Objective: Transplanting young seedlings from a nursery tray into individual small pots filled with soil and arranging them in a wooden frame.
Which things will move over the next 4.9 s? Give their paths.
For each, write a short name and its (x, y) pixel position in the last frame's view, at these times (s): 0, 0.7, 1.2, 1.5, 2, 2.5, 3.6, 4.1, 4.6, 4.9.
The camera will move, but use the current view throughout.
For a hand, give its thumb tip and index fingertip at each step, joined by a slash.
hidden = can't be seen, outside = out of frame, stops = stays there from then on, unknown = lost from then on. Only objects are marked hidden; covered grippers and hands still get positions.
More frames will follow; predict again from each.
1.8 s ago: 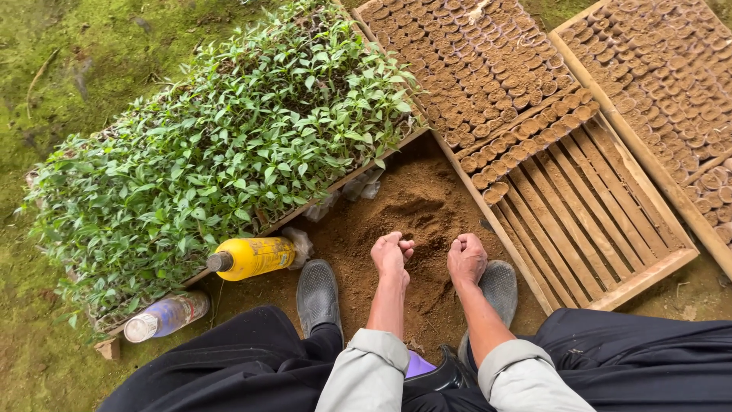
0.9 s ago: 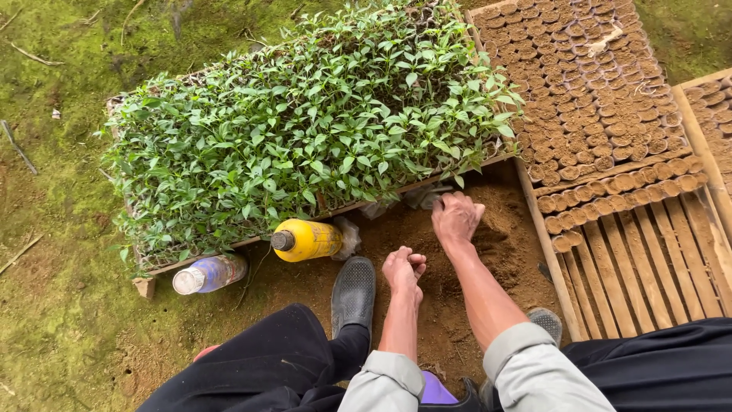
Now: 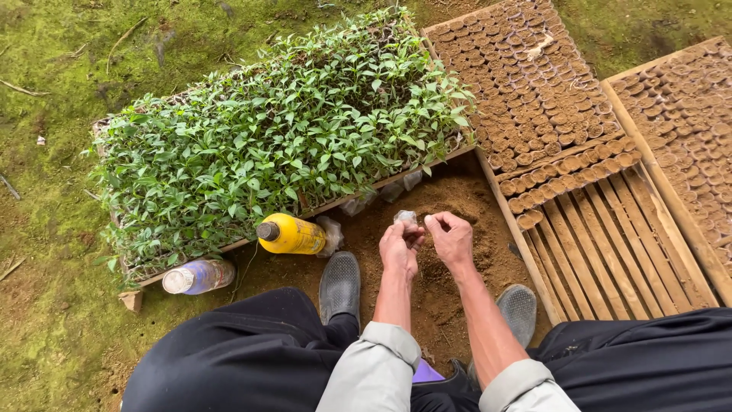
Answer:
small clear plastic seedling bag: (406, 219) (424, 227) (426, 223) (430, 224) (428, 225) (427, 224) (416, 227) stops
left hand: (404, 222)/(405, 224) (417, 225)/(418, 229) (427, 231)/(417, 217) (426, 228)/(425, 224) (424, 230)/(424, 232) (427, 231)/(427, 234) (412, 233)/(413, 234) (415, 234)/(417, 235) (421, 235)/(422, 236) (421, 235)/(422, 236)
right hand: (427, 218)/(425, 225) (433, 227)/(432, 230) (430, 224)/(428, 227) (430, 226)/(428, 231) (439, 219)/(441, 224) (431, 229)/(433, 231) (433, 247)/(432, 242) (430, 224)/(428, 223) stops

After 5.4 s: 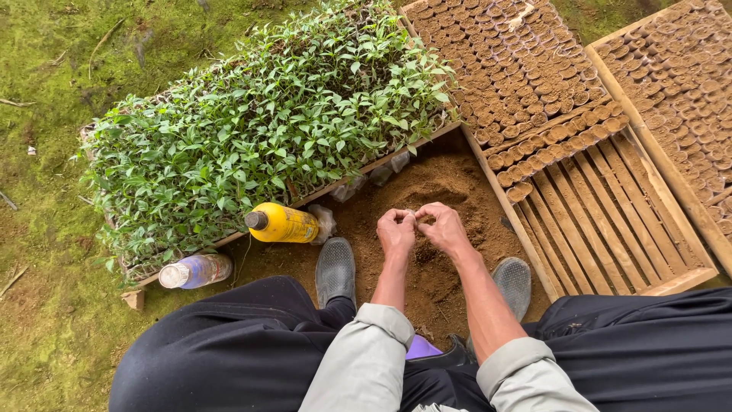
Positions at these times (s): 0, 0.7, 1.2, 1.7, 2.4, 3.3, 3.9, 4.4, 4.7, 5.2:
left hand: (409, 219)/(412, 218) (403, 221)/(408, 217) (400, 211)/(402, 205) (394, 213)/(397, 206) (403, 209)/(405, 200) (415, 209)/(417, 202) (415, 211)/(414, 203) (408, 213)/(408, 203) (397, 212)/(402, 203) (395, 209)/(399, 201)
right hand: (419, 227)/(414, 222) (414, 228)/(411, 228) (417, 218)/(405, 211) (428, 212)/(429, 204) (435, 219)/(434, 213) (432, 211)/(423, 202) (423, 221)/(424, 218) (427, 211)/(428, 206) (417, 235)/(429, 216) (428, 209)/(428, 202)

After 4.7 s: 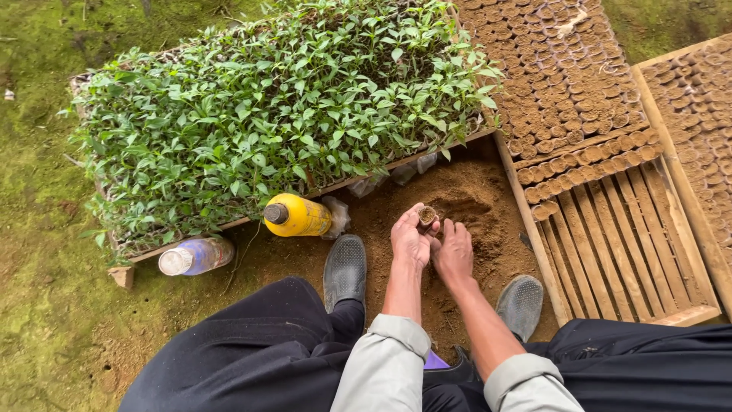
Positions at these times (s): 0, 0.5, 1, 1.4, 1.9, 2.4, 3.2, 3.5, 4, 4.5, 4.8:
right hand: (429, 239)/(444, 221) (448, 217)/(449, 208) (448, 225)/(437, 215) (446, 222)/(435, 214) (443, 210)/(450, 203) (424, 246)/(427, 246) (450, 221)/(444, 213) (446, 226)/(435, 215) (436, 214)/(440, 209) (443, 227)/(448, 223) (426, 253)/(435, 241)

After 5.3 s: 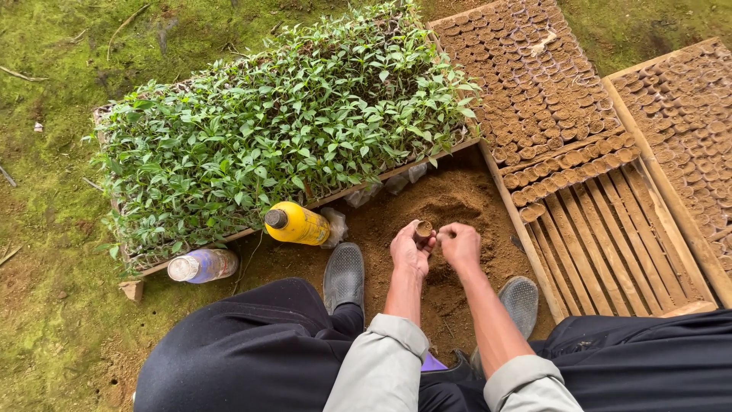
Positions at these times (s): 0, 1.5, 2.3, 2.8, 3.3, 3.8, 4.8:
right hand: (436, 238)/(437, 233) (425, 230)/(420, 229) (426, 229)/(422, 226) (426, 230)/(421, 227) (443, 217)/(439, 215) (426, 224)/(431, 220) (435, 254)/(432, 252)

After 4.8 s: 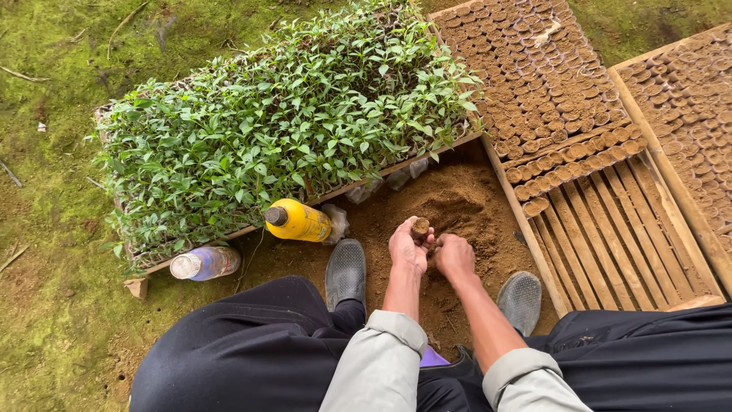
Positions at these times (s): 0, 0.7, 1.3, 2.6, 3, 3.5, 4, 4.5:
small clear plastic seedling bag: (420, 228) (423, 229) (421, 230) (421, 232) (425, 232) (431, 235) (445, 234) (458, 235)
left hand: (410, 219)/(412, 218) (415, 218)/(417, 216) (414, 219)/(415, 219) (413, 219)/(417, 218) (418, 220)/(420, 219) (423, 223)/(429, 221) (434, 222)/(442, 221) (453, 217)/(468, 222)
right hand: (438, 250)/(435, 248) (424, 221)/(429, 223) (435, 255)/(436, 253) (421, 222)/(428, 220) (427, 220)/(429, 223) (424, 229)/(432, 225) (449, 231)/(453, 227) (457, 232)/(455, 226)

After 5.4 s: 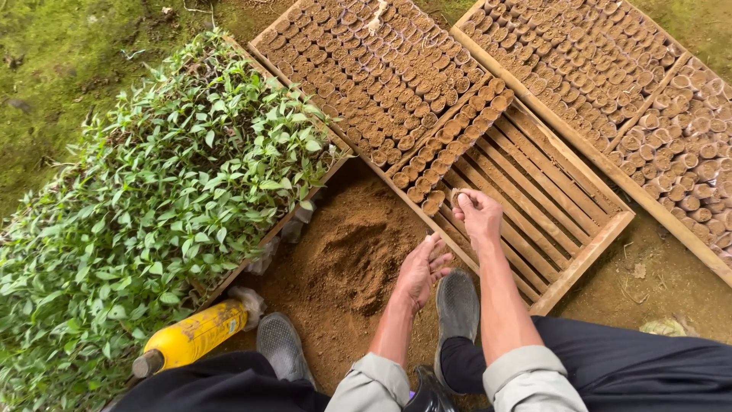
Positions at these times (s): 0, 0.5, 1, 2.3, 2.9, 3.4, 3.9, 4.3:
small clear plastic seedling bag: (460, 198) (443, 186) (440, 186) stops
small clear plastic seedling bag: (304, 212) (304, 212) (304, 212) (304, 212) (304, 212) (306, 212) (302, 231) (304, 266)
left hand: (431, 237)/(437, 234) (409, 233)/(415, 231) (408, 236)/(415, 234) (381, 262)/(380, 257) (319, 273)/(333, 270) (311, 277)/(321, 274) (301, 281)/(305, 286) (308, 275)/(312, 280)
right hand: (461, 195)/(461, 190) (437, 184)/(439, 179) (439, 185)/(440, 181) (431, 221)/(429, 216) (339, 245)/(339, 240) (285, 240)/(301, 220) (288, 253)/(296, 237) (290, 306)/(298, 272)

